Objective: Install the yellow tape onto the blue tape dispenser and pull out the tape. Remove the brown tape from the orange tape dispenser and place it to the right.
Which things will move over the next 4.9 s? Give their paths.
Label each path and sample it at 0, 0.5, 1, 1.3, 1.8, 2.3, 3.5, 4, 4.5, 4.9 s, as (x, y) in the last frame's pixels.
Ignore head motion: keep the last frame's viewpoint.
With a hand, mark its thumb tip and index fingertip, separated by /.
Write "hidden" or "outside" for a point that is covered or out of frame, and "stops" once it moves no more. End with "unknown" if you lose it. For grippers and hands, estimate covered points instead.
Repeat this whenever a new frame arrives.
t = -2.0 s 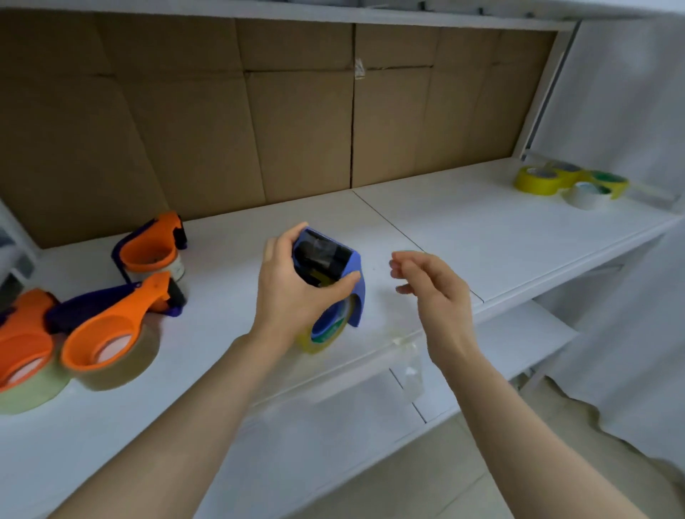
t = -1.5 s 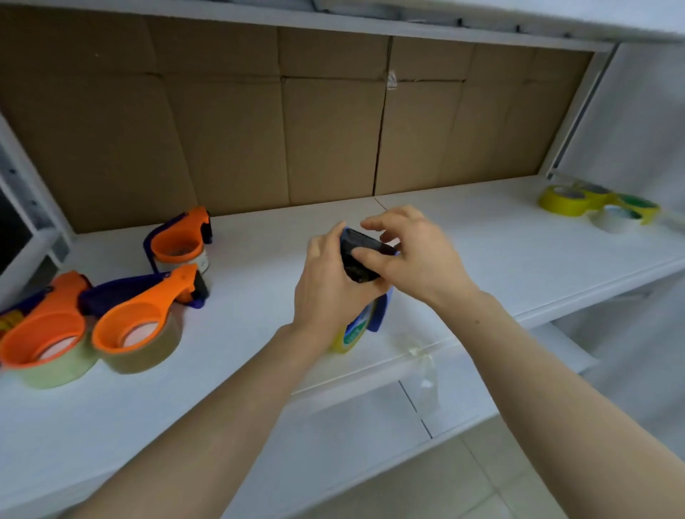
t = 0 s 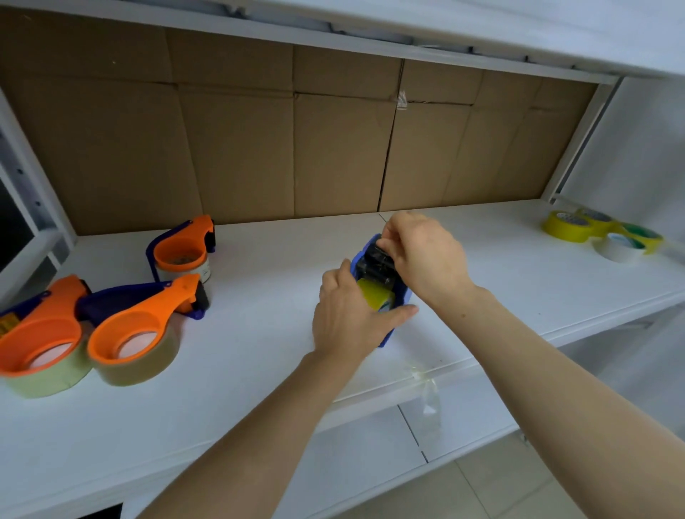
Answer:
blue tape dispenser with yellow tape: (378, 287) (379, 277) (394, 287) (388, 293) (384, 289) (362, 292) (330, 294) (378, 285) stops
orange tape dispenser: (139, 321) (139, 321) (139, 321) (139, 321) (139, 321) (139, 321) (139, 321) (139, 321) (142, 312) (217, 237)
brown tape roll: (138, 358) (138, 358) (138, 358) (138, 358) (138, 358) (138, 358) (138, 358) (138, 358) (189, 315) (236, 276)
left hand: (417, 310)/(353, 259) (400, 282)/(372, 256) (422, 296)/(378, 260) (409, 305)/(373, 265) (407, 306)/(370, 262) (394, 301)/(352, 255) (325, 247)/(316, 271) (261, 274)/(235, 264) (162, 338)/(147, 322) (246, 285)/(245, 274)
right hand: (385, 230)/(389, 233) (390, 243)/(393, 240) (408, 234)/(408, 239) (415, 222)/(419, 230) (428, 244)/(433, 248) (376, 281)/(358, 279) (341, 302)/(348, 278) (396, 286)/(404, 290) (288, 289)/(288, 268) (240, 298)/(244, 281)

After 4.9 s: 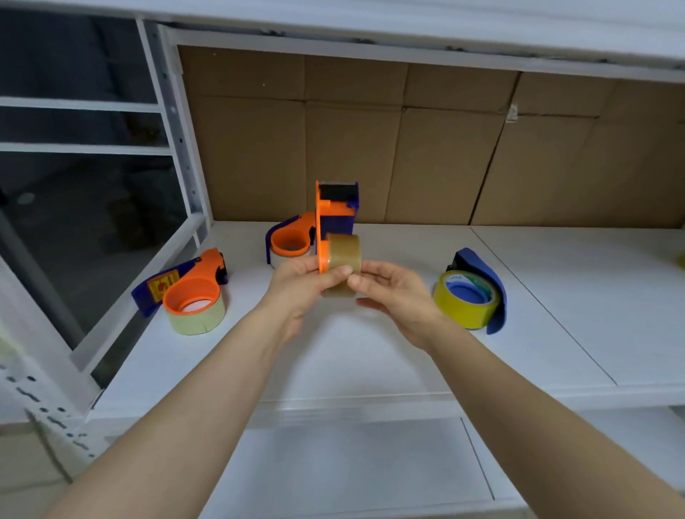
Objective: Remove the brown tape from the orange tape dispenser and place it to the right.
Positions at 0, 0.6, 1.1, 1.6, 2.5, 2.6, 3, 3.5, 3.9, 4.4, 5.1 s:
orange tape dispenser: (334, 227) (354, 251) (354, 260) (354, 247) (339, 257) (328, 254) (321, 261) (340, 250) (343, 253) (333, 258) (478, 216)
brown tape roll: (344, 262) (390, 275) (411, 278) (448, 296) (426, 294) (407, 284) (386, 293) (391, 295) (391, 295) (391, 295) (592, 262)
left hand: (352, 271)/(352, 262) (384, 270)/(378, 263) (359, 231)/(363, 246) (381, 253)/(373, 253) (362, 274)/(359, 264) (353, 271)/(349, 267) (347, 275)/(341, 270) (365, 268)/(359, 271) (370, 272)/(363, 271) (358, 278)/(351, 269) (498, 239)/(487, 227)
right hand: (346, 281)/(349, 268) (391, 293)/(387, 273) (416, 293)/(411, 273) (453, 259)/(450, 264) (411, 251)/(416, 264) (408, 261)/(400, 258) (384, 302)/(386, 285) (432, 299)/(430, 268) (441, 320)/(468, 296) (431, 306)/(442, 268) (581, 275)/(580, 264)

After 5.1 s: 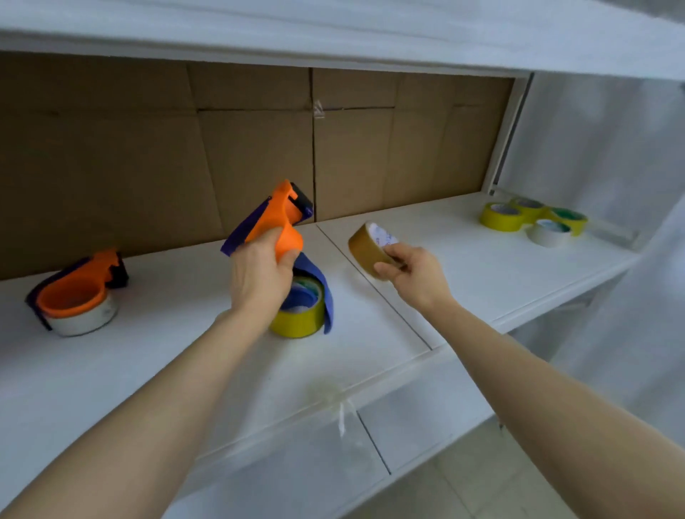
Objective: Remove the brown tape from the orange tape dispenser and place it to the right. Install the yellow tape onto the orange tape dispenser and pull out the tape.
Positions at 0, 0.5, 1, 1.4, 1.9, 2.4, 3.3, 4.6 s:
orange tape dispenser: (273, 223) (136, 338) (145, 355) (145, 355) (145, 355) (145, 355) (145, 355) (131, 344)
brown tape roll: (374, 250) (249, 280) (432, 244) (587, 248) (645, 216) (642, 205) (661, 209) hidden
yellow tape roll with green core: (566, 220) (566, 220) (566, 220) (566, 220) (566, 220) (577, 202) (513, 206) (169, 283)
left hand: (291, 244)/(282, 233) (170, 353)/(175, 340) (401, 269)/(380, 232) (540, 258)/(524, 233) (586, 215)/(582, 206) (586, 213)/(578, 210) (514, 189)/(522, 193) (161, 362)/(157, 346)
right hand: (375, 262)/(378, 250) (253, 293)/(252, 277) (417, 264)/(409, 252) (582, 264)/(571, 249) (643, 231)/(639, 222) (626, 223)/(620, 224) (536, 214)/(531, 208) (183, 251)/(173, 251)

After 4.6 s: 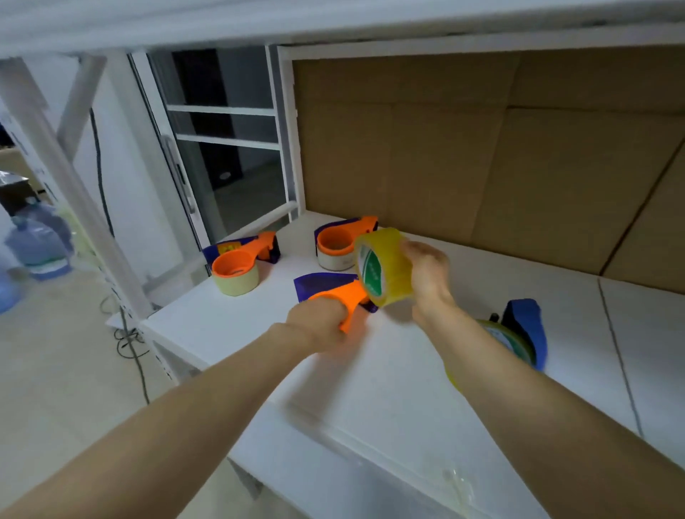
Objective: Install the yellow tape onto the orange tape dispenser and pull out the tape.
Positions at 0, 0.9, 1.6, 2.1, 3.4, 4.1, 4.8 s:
orange tape dispenser: (337, 297) (314, 267) (298, 283) (293, 279) stops
yellow tape roll with green core: (383, 266) (348, 280) (334, 301) (331, 301) (338, 309) (341, 312) (339, 320)
left hand: (344, 325)/(351, 310) (317, 248)/(325, 241) (298, 267)/(296, 237) (325, 275)/(328, 273) (351, 291)/(351, 283) (340, 314)/(354, 295) (325, 292)/(327, 295)
right hand: (404, 245)/(399, 242) (352, 276)/(358, 255) (345, 281)/(349, 266) (333, 299)/(350, 272) (362, 262)/(366, 266) (354, 267)/(363, 275) (362, 289)/(368, 295)

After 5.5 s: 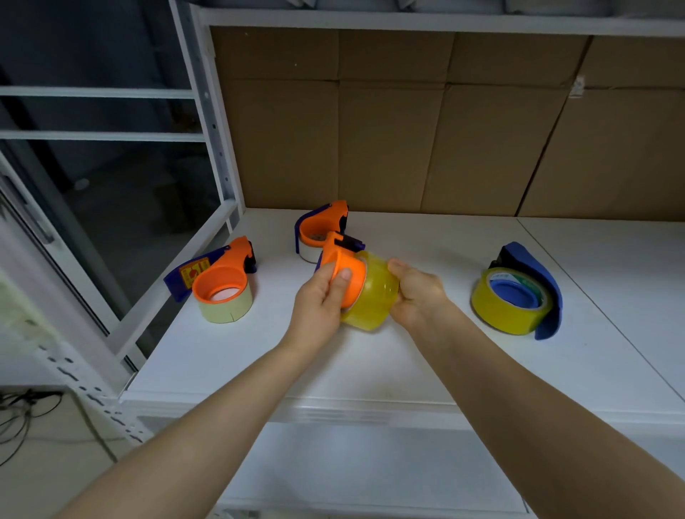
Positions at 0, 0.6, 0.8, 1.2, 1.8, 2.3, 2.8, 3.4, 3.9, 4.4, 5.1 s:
orange tape dispenser: (341, 270) (334, 278) (334, 282) (360, 323) (357, 319) (358, 323) (357, 322) (364, 293) (359, 282) stops
yellow tape roll with green core: (370, 291) (356, 296) (352, 300) (346, 317) (341, 315) (337, 320) (335, 322) (338, 318) (342, 325) stops
left hand: (346, 267)/(353, 261) (364, 304)/(363, 286) (360, 306)/(361, 292) (357, 305)/(350, 306) (342, 291)/(339, 301) (339, 285)/(342, 301) (347, 269)/(334, 292) (343, 298)/(333, 311) (341, 264)/(341, 260) (343, 267)/(345, 270) (337, 261)/(335, 264)
right hand: (381, 263)/(383, 263) (367, 257)/(362, 250) (359, 266)/(359, 267) (369, 262)/(367, 263) (393, 253)/(386, 257) (382, 275)/(394, 281) (393, 281)/(403, 288) (397, 243)/(398, 254) (369, 211)/(378, 216) (356, 229)/(378, 212) (359, 217)/(372, 207)

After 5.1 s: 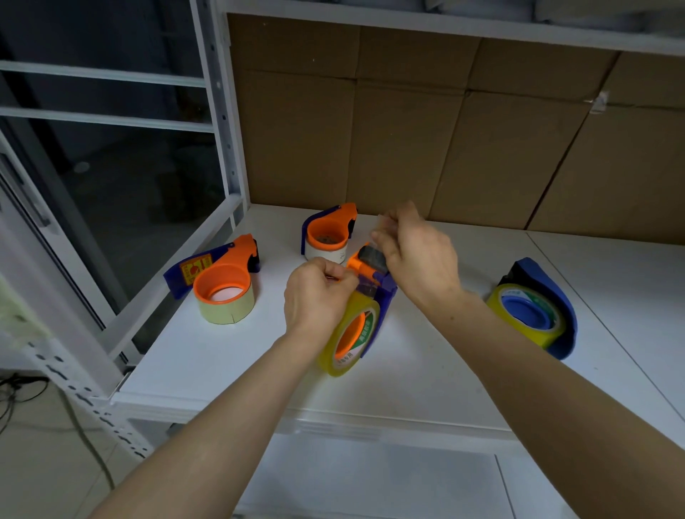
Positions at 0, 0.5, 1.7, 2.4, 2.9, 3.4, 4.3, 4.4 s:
yellow tape roll with green core: (349, 335) (350, 349) (350, 340) (350, 348) (357, 343) stops
left hand: (349, 268)/(346, 271) (385, 292)/(352, 263) (375, 284)/(358, 257) (403, 287)/(364, 262) (403, 286)/(367, 269) (406, 288)/(364, 261) stops
right hand: (376, 224)/(390, 214) (377, 226)/(389, 218) (382, 216)/(393, 218) (395, 215)/(409, 217) (394, 217)/(403, 229) (388, 272)/(368, 269) (381, 247)/(369, 265) (378, 242)/(365, 261)

